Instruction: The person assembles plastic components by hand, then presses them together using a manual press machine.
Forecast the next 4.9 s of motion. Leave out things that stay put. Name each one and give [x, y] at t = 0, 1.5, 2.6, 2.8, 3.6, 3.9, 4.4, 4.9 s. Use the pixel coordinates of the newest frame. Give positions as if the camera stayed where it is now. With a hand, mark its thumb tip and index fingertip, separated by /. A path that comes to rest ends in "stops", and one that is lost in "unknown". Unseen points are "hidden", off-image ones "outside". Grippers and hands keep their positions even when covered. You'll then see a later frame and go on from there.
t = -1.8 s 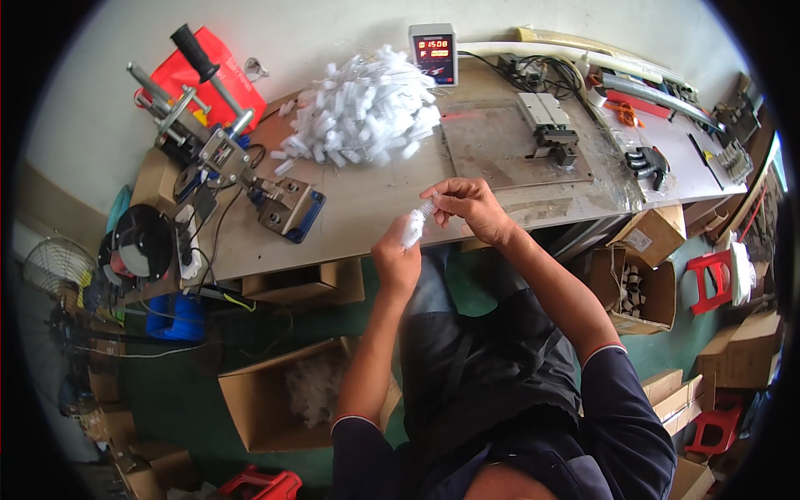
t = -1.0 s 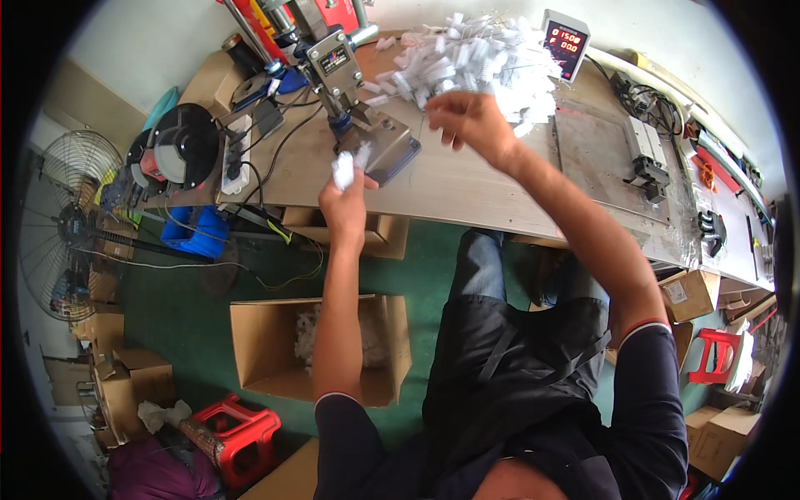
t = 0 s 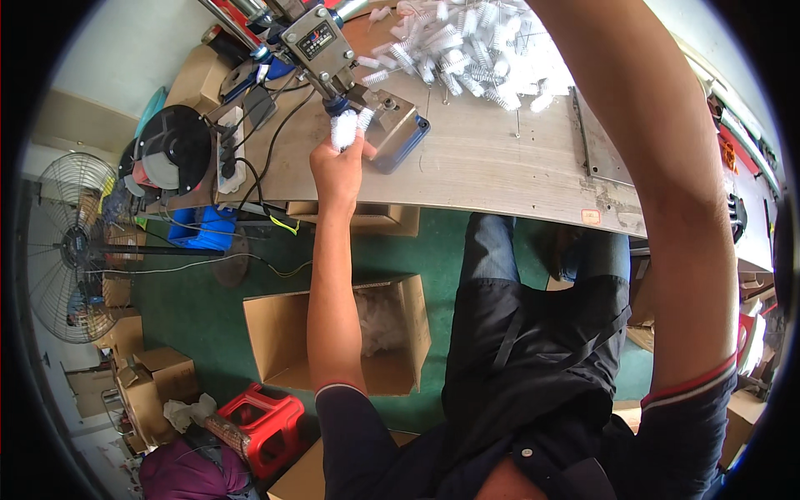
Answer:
bunch of small white brushes: [348, 126] [339, 128] [323, 185] [333, 275] hidden hidden hidden hidden
press lever with black grip: hidden [439, 73] outside stops
left hand: [362, 130]/[371, 141] [355, 132]/[355, 123] [334, 191]/[342, 197] [341, 274]/[345, 275] [403, 330]/[392, 323] [395, 336]/[390, 332] [401, 325]/[392, 319] [413, 316]/[405, 310]

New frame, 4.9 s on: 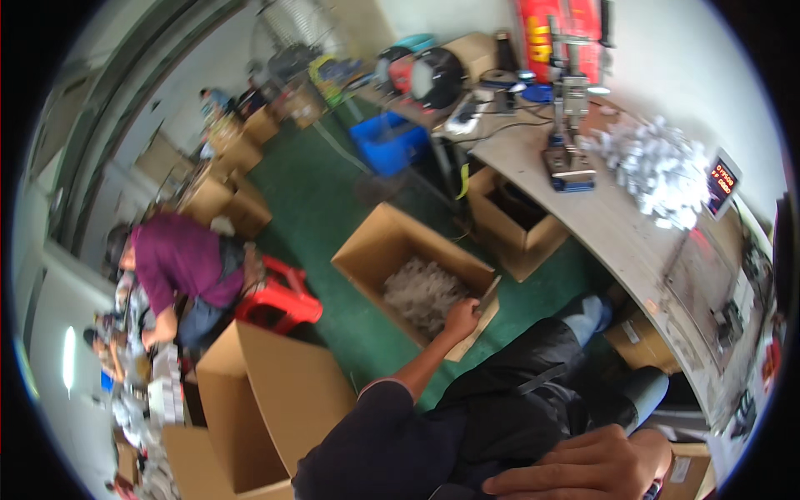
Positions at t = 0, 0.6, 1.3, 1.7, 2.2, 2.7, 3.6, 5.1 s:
small white wire brush: hidden hidden [589, 141] [589, 133] [669, 259] [690, 323] [714, 334] [717, 327]
left hand: [478, 312]/[477, 304] [551, 269]/[555, 261] [594, 150]/[584, 135] [595, 136]/[588, 130] [673, 251]/[673, 254] [698, 312]/[697, 315] [684, 280]/[686, 278] [704, 315]/[707, 310]
right hand: outside/[509, 485] [632, 469]/[621, 439] [679, 329]/[681, 329] [680, 327]/[682, 327] [680, 313]/[679, 312] [687, 339]/[683, 341] [707, 347]/[704, 352] [711, 337]/[707, 347]

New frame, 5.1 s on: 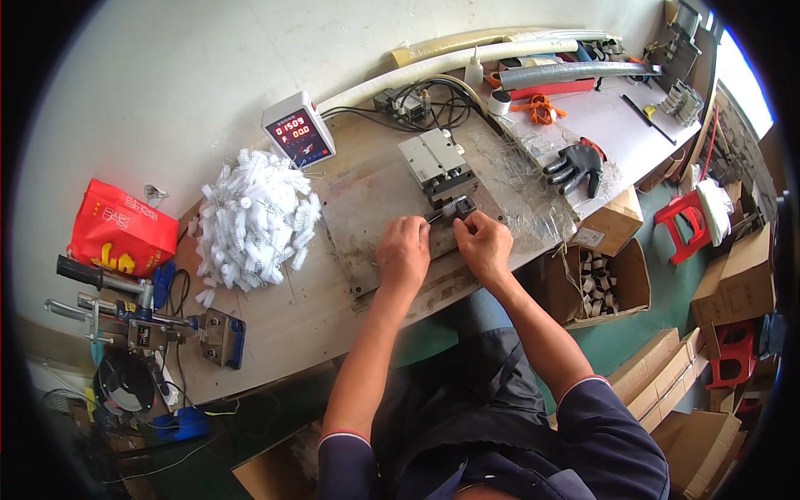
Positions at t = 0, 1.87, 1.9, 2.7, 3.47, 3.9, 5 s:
small white wire brush: [450, 209] hidden hidden hidden [379, 241] [382, 239] [386, 240]
small white wire brush: hidden [303, 250] [301, 250] [349, 282] [454, 221] [456, 212] [452, 209]
left hand: [427, 227]/[422, 224] [316, 254]/[304, 246] [310, 257]/[299, 248] [340, 289]/[337, 274] [382, 244]/[387, 228] stops
right hand: [458, 221]/[466, 229] [443, 236]/[439, 235] [443, 236]/[438, 235] [433, 245]/[430, 240] [464, 241]/[468, 244] [464, 230]/[470, 231] [456, 221]/[466, 229]

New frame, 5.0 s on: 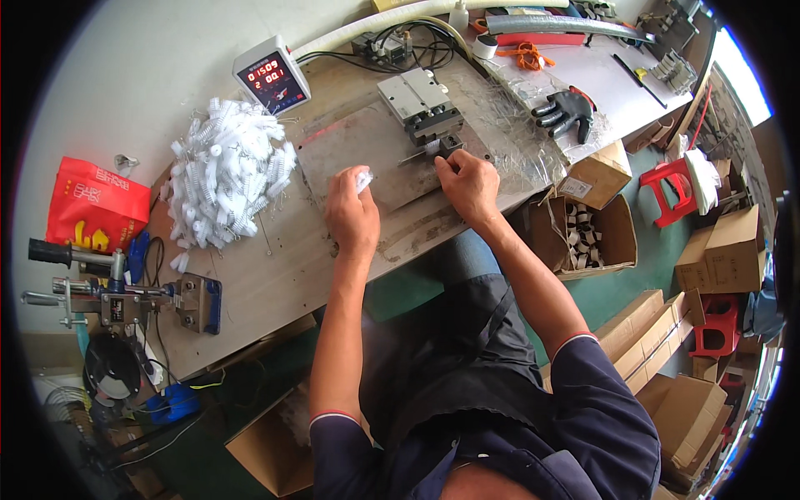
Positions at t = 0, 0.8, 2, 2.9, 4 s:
press lever with black grip: [51, 252] [51, 252] hidden hidden [186, 269]
small white wire brush: [364, 181] [378, 183] [207, 338] [189, 307] [193, 314]
small white wire brush: [434, 147] [414, 155] [205, 325] [188, 299] [192, 308]
left hand: [363, 184]/[363, 170] [383, 182]/[381, 174] [211, 332]/[209, 324] [195, 312]/[188, 301] [194, 317]/[188, 306]
right hand: [439, 160]/[450, 169] [443, 158]/[446, 156] [248, 301]/[237, 288] [30, 239]/[36, 180] [200, 286]/[167, 270]

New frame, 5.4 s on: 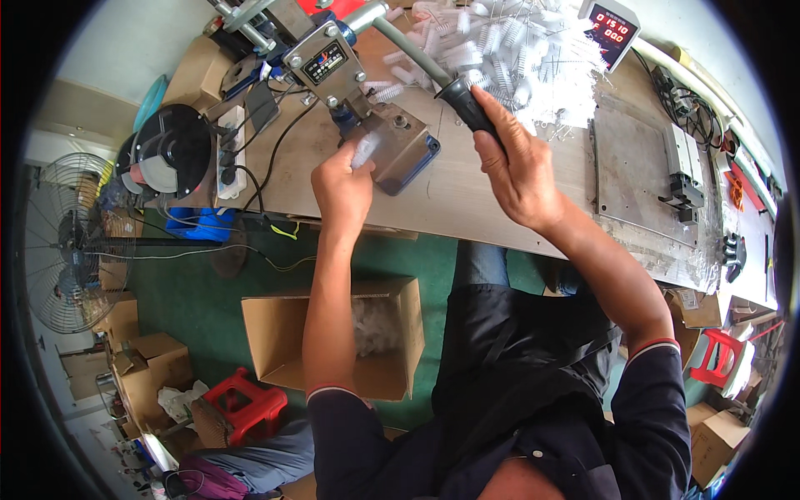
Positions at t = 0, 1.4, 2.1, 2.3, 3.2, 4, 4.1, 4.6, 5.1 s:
press lever with black grip: [469, 106] [466, 111] [469, 101] [475, 67] outside stops
small white wire brush: [364, 151] [357, 150] [366, 138] [354, 184] hidden hidden hidden hidden hidden
small white wire brush: [369, 145] [363, 142] [370, 132] [357, 175] hidden hidden hidden hidden hidden
small white wire brush: hidden hidden hidden hidden hidden hidden hidden [593, 113] [615, 113]
small white wire brush: hidden hidden hidden hidden hidden hidden hidden [704, 234] [705, 313]
left hand: [370, 154]/[369, 148] [363, 149]/[364, 145] [368, 150]/[364, 130] [358, 192]/[353, 182] [405, 272]/[406, 264] [542, 126]/[528, 117] [538, 127]/[524, 122] [540, 133]/[533, 136] [533, 126]/[524, 125]
right hand: [478, 138]/[480, 90] [461, 139]/[465, 100] [486, 113]/[484, 81] [497, 76]/[490, 54] [626, 203]/[626, 195] [628, 205]/[627, 207] stops

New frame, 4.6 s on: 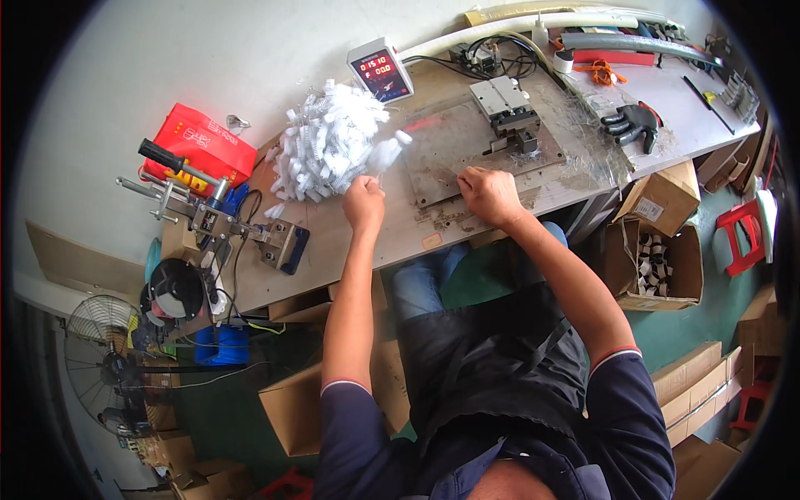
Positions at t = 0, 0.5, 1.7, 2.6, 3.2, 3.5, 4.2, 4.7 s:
small white wire brush: [385, 152] [384, 152] [458, 146] [517, 156] [525, 147] stops
small white wire brush: hidden hidden [451, 142] [500, 152] [493, 159] [487, 159] [424, 149] [424, 149]
small white wire brush: [379, 164] [423, 209] stops
left hand: [377, 180]/[377, 184] [360, 181]/[356, 183] [423, 188]/[415, 180] [473, 180]/[459, 157] [483, 171]/[474, 166] [475, 170]/[465, 170] [446, 176]/[433, 166] [447, 184]/[438, 171]
right hand: [464, 182]/[468, 182] [466, 183]/[469, 182] [464, 166]/[467, 170] [520, 173]/[524, 178] [530, 162]/[535, 167] [528, 159]/[534, 164] [527, 158]/[533, 164] [523, 155]/[530, 161]

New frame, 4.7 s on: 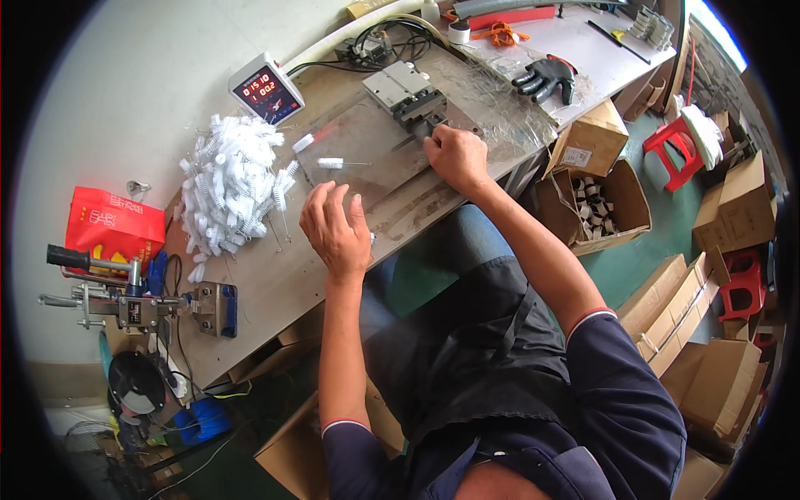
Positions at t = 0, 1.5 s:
small white wire brush: [434, 129] [413, 140]
left hand: [358, 197]/[345, 186] [383, 164]/[377, 163]
right hand: [432, 140]/[441, 145] [431, 136]/[430, 130]

